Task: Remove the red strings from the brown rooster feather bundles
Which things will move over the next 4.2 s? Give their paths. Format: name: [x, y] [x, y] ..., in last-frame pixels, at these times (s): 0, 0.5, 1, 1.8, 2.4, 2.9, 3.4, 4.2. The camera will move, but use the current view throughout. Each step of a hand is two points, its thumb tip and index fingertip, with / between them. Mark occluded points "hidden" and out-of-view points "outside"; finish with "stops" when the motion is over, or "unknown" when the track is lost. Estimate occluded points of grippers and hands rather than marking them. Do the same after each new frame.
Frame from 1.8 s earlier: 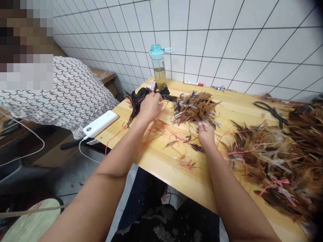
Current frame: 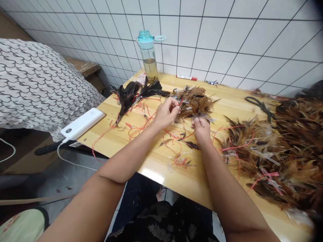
brown feather bundle: [200, 107] [196, 108] [191, 110] [197, 107] [197, 107] [198, 105] [199, 106] hidden
short red string piece: [180, 160] [180, 160] [180, 160] [180, 160] [182, 157] [174, 146] [183, 146] [184, 123]
left hand: [178, 107]/[178, 108] [182, 119]/[184, 119] [181, 120]/[187, 121] [174, 113]/[177, 111] [178, 154]/[175, 155] [173, 142]/[174, 143] [183, 155]/[180, 151] [182, 112]/[181, 110]
right hand: [194, 117]/[193, 124] [190, 119]/[190, 126] [187, 121]/[187, 127] [193, 117]/[193, 125] stops

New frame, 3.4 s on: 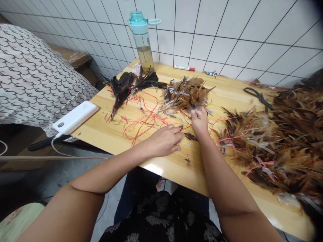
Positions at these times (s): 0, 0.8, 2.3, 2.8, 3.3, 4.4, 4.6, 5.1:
brown feather bundle: [197, 97] hidden hidden [200, 96] [195, 97] [191, 102] [190, 101] [188, 101]
short red string piece: [180, 138] [182, 115] [184, 117] [184, 113] [184, 111] [188, 114] [184, 114] [184, 114]
left hand: [181, 146]/[178, 142] [180, 103]/[178, 102] [180, 113]/[183, 113] [179, 108]/[180, 109] [181, 107]/[181, 109] [185, 112]/[185, 114] [182, 111]/[183, 114] [181, 112]/[183, 113]

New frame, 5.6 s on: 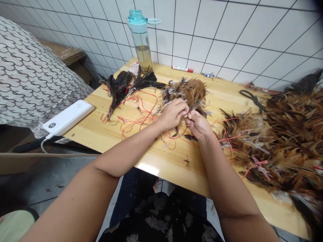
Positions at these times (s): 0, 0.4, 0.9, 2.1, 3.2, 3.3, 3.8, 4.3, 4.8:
right hand: [186, 111]/[191, 116] [185, 116]/[188, 115] [182, 117]/[185, 116] stops

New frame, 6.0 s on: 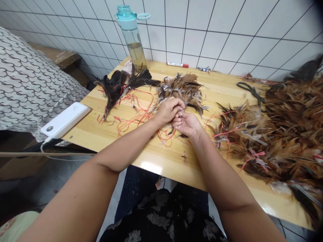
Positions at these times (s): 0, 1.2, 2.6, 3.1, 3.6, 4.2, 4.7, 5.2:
left hand: [179, 107]/[182, 108] [179, 112]/[180, 112] [172, 113]/[174, 114] [173, 113]/[174, 114] [171, 112]/[173, 113] [178, 110]/[176, 110] [179, 110]/[177, 110] [181, 111]/[177, 111]
right hand: [176, 114]/[180, 113] [182, 113]/[180, 112] [187, 114]/[185, 113] [183, 115]/[182, 113] [189, 116]/[185, 116] [187, 118]/[183, 116] [186, 113]/[183, 118] [182, 113]/[181, 114]

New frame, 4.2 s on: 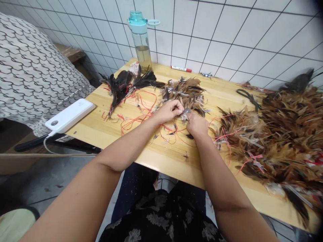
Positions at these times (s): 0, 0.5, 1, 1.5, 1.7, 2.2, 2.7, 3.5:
right hand: [190, 120]/[185, 118] [189, 115]/[186, 119] [185, 115]/[184, 116] [185, 117]/[185, 120] [186, 118]/[184, 120] [186, 116]/[186, 119] [185, 113]/[184, 114] [186, 111]/[184, 116]

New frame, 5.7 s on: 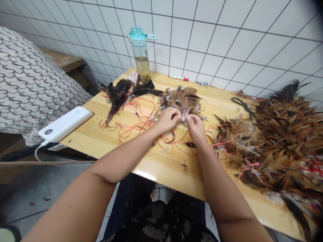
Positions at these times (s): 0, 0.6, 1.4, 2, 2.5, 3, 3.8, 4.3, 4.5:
left hand: [179, 117]/[180, 118] [180, 120]/[182, 123] [181, 122]/[182, 124] [181, 122]/[182, 125] [184, 118]/[180, 120] [184, 113]/[177, 116] [185, 116]/[179, 118] [185, 113]/[178, 117] [185, 116]/[181, 120]

